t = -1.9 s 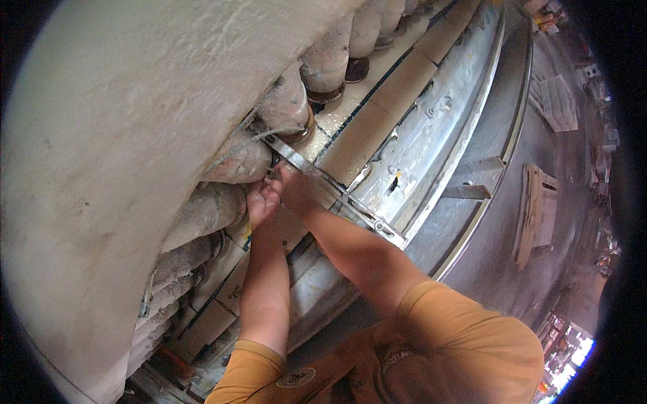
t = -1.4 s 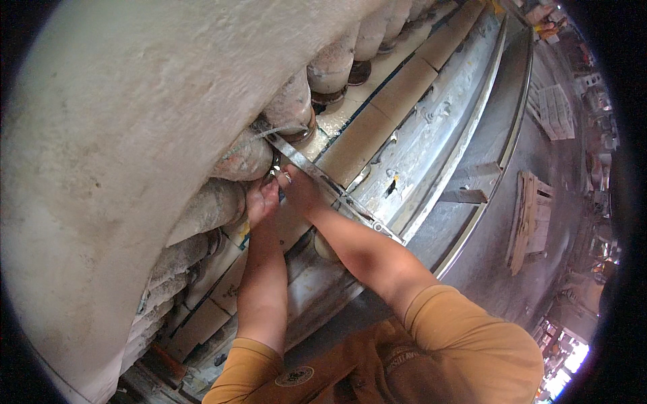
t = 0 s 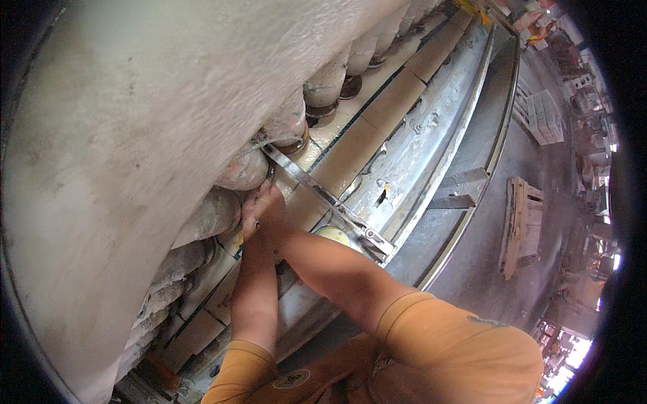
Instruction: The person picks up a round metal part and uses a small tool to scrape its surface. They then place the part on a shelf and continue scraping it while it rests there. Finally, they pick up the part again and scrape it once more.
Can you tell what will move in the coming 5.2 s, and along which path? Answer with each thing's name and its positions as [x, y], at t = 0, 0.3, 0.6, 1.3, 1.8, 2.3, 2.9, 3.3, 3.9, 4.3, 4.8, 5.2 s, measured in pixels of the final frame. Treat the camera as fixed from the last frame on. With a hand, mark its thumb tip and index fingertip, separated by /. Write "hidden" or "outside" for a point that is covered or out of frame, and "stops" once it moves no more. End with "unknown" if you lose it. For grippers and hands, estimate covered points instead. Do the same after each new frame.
left hand: [261, 195]/[269, 190] [255, 191]/[265, 185] [258, 183]/[262, 177] [255, 187]/[258, 179] [276, 197]/[279, 187] [262, 186]/[265, 179] [260, 188]/[267, 184] [267, 192]/[272, 183] [258, 184]/[262, 177] [258, 186]/[262, 178] [251, 185]/[256, 178] [240, 184]/[250, 173]
right hand: [261, 189]/[262, 192] [264, 213]/[264, 202] [280, 196]/[278, 186] [270, 184]/[279, 193] [261, 182]/[264, 186] [282, 198]/[283, 189] [266, 181]/[263, 190] [277, 202]/[285, 195] [272, 187]/[272, 181] stops

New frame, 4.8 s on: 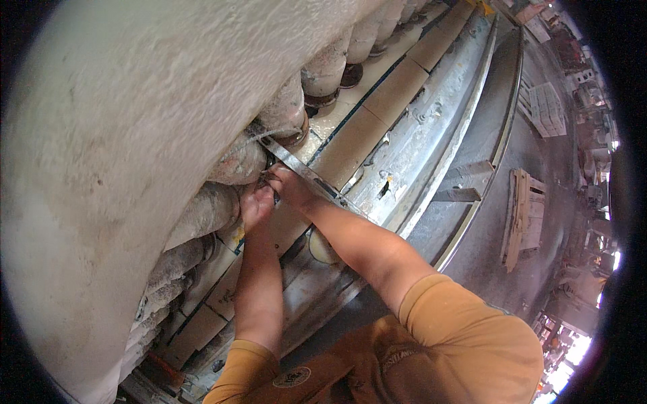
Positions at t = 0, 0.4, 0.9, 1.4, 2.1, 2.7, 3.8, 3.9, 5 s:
left hand: [250, 179]/[255, 171] [239, 178]/[248, 167] [237, 176]/[249, 168] [243, 169]/[260, 161] [241, 173]/[252, 166] [247, 172]/[260, 167] [242, 175]/[257, 169] stops
right hand: [271, 180]/[269, 174] [272, 182]/[268, 175] [271, 183]/[271, 177] [273, 181]/[273, 175] [277, 185]/[274, 176] [269, 180]/[273, 186] [259, 181]/[267, 186] [259, 181]/[265, 187] [265, 181]/[275, 178]

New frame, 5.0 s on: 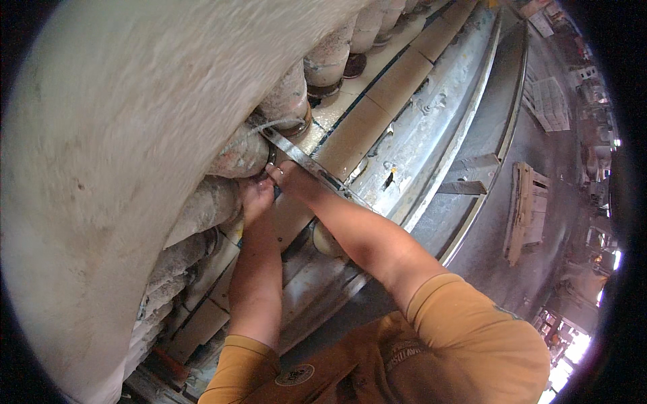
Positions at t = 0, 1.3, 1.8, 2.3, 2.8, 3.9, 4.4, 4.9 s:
right hand: [268, 173]/[278, 170] [267, 173]/[274, 175] [270, 189]/[272, 183] [278, 175]/[275, 169] [265, 173]/[266, 178] [269, 175]/[268, 177] [274, 167]/[280, 169] [267, 171]/[269, 174]

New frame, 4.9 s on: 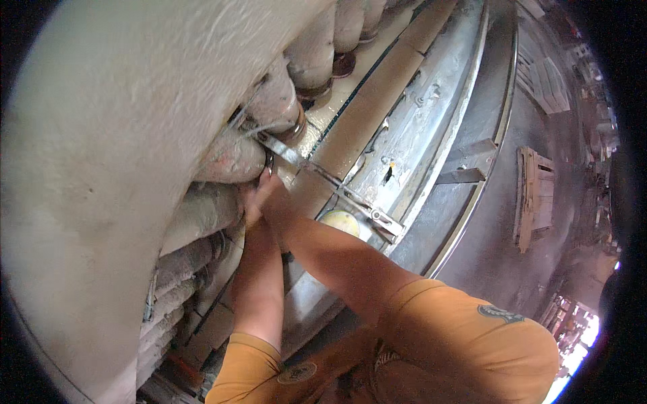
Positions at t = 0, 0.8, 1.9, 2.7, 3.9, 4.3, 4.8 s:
round rusty metal disc: hidden hidden hidden hidden hidden [264, 191] [277, 230]
small metal wrench: hidden hidden hidden hidden [270, 171] [267, 168] [328, 207]
left hand: [246, 174]/[260, 166] [240, 174]/[254, 165] [242, 171]/[252, 161] [246, 170]/[257, 162] [237, 170]/[252, 161] [254, 187]/[266, 176] [279, 245]/[277, 230]
right hand: [260, 176]/[263, 180] [263, 174]/[269, 172] [267, 177]/[267, 171] [259, 172]/[260, 183] [265, 175]/[271, 164] [265, 173]/[269, 164] [315, 219]/[314, 210]

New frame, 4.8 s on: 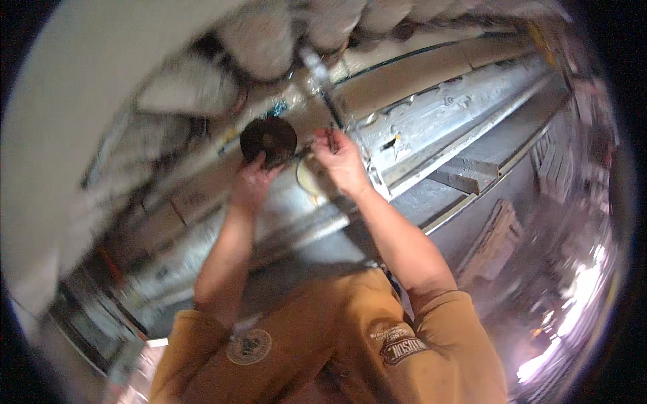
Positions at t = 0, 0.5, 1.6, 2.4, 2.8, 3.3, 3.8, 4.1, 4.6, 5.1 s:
round rusty metal disc: [268, 142] [257, 246] [272, 246] [261, 250] [261, 257] [260, 259] [267, 255] [263, 256] [254, 261] [253, 259]
small metal wrench: [332, 141] [324, 229] [303, 236] [308, 203] [306, 226] [300, 238] [297, 242] [293, 238] [301, 233] [302, 216]
left hand: [263, 158]/[267, 143] [272, 262]/[261, 238] [286, 260]/[265, 248] [273, 266]/[258, 252] [263, 270]/[260, 255] [276, 275]/[259, 254] [282, 275]/[268, 254] [279, 272]/[265, 254] [273, 274]/[258, 260] [256, 275]/[252, 257]
right hand: [314, 146]/[316, 139] [311, 244]/[309, 236] [299, 247]/[305, 236] [303, 222]/[305, 215] [301, 239]/[300, 231] [297, 247]/[298, 237] [301, 249]/[297, 241] [293, 247]/[297, 238] [295, 244]/[303, 238] [297, 230]/[300, 226]

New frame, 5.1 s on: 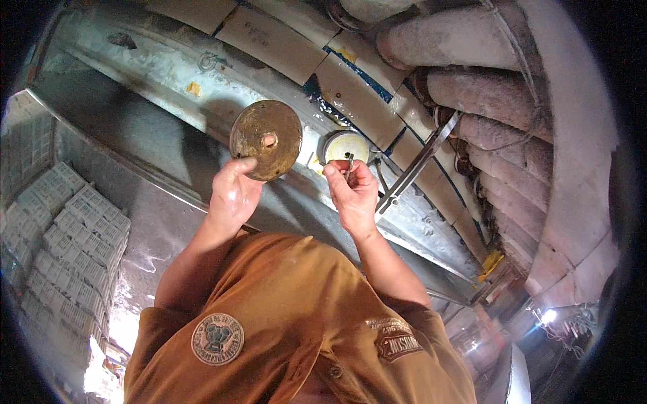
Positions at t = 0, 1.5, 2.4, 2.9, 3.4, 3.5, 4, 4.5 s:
round rusty metal disc: [266, 140] [273, 160] [265, 156] [260, 154] [265, 156] [265, 156] [254, 157] [180, 128]
small metal wrench: [349, 170] [305, 179] [312, 167] [318, 170] [343, 172] [343, 171] [335, 180] [357, 111]
left hand: [248, 156]/[264, 137] [249, 159]/[267, 150] [244, 165]/[257, 152] [241, 160]/[252, 148] [234, 151]/[255, 138] [235, 151]/[255, 136] [254, 177]/[250, 158] [179, 140]/[170, 127]
right hand: [328, 171]/[333, 171] [307, 183]/[313, 177] [296, 165]/[308, 176] [301, 169]/[313, 178] [322, 172]/[326, 174] [322, 170]/[325, 169] [332, 166]/[324, 167] [347, 112]/[350, 107]

